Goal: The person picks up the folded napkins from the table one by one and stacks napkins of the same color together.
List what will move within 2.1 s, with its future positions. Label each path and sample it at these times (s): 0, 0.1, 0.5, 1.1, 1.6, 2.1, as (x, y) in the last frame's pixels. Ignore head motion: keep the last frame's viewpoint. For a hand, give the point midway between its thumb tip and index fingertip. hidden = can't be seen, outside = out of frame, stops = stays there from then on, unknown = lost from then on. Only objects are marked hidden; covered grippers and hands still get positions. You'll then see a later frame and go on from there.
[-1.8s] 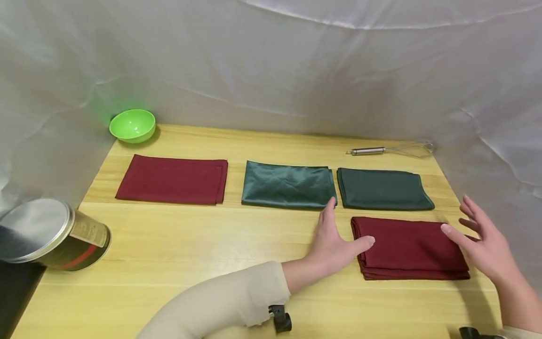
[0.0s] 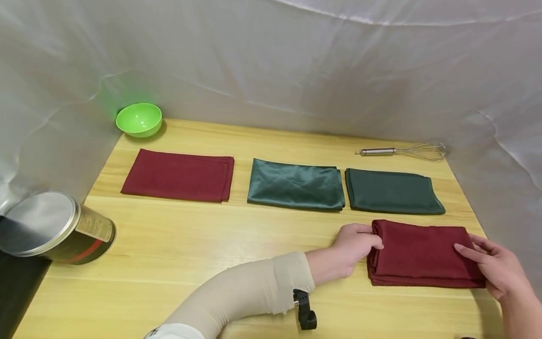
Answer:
folded dark red napkin: (425, 252) (426, 253) (428, 254) (427, 253) (403, 235) hidden
left hand: (383, 240) (384, 239) (387, 241) (382, 234) (359, 204) unknown

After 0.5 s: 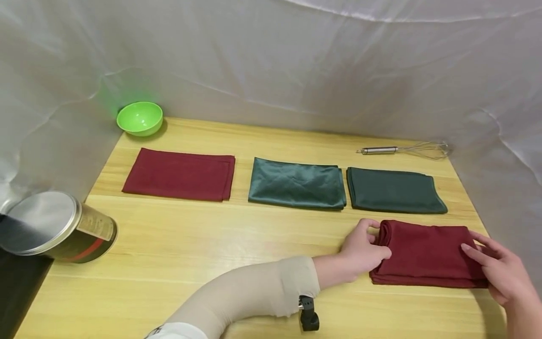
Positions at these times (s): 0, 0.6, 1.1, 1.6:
folded dark red napkin: (429, 253) (428, 252) (405, 234) hidden
left hand: (388, 241) (384, 234) (360, 203) unknown
right hand: (463, 234) (468, 238) (451, 232) unknown

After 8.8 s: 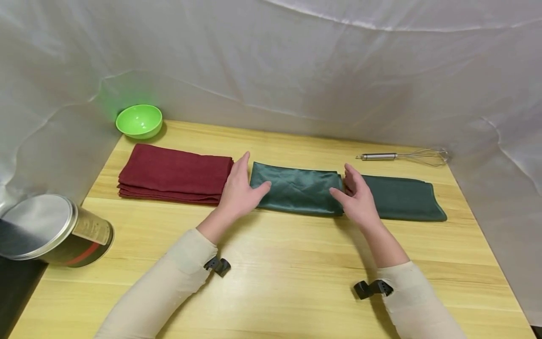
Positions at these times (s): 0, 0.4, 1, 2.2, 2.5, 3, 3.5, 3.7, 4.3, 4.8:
shiny green satin napkin: (296, 190) (296, 190) (297, 190) (298, 192) (297, 193) (298, 195) (298, 197) (299, 200) stops
left hand: (260, 165) (263, 169) (263, 172) (260, 172) (259, 174) (262, 176) (262, 176) (261, 176) (265, 180) (264, 180)
right hand: (340, 176) (341, 177) (344, 178) (332, 181) (333, 181) (331, 183) (327, 186) (333, 185) (330, 186) (332, 190)

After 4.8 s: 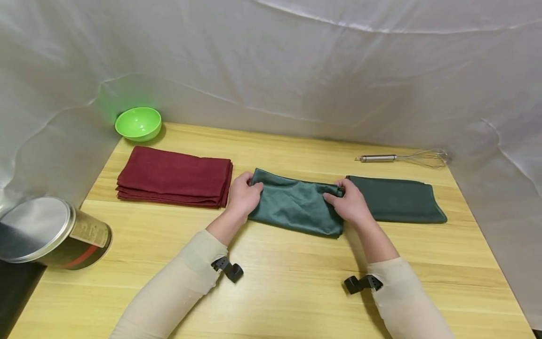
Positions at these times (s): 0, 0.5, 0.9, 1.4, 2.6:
right hand: (331, 191) (330, 197) (336, 203) (337, 188) unknown

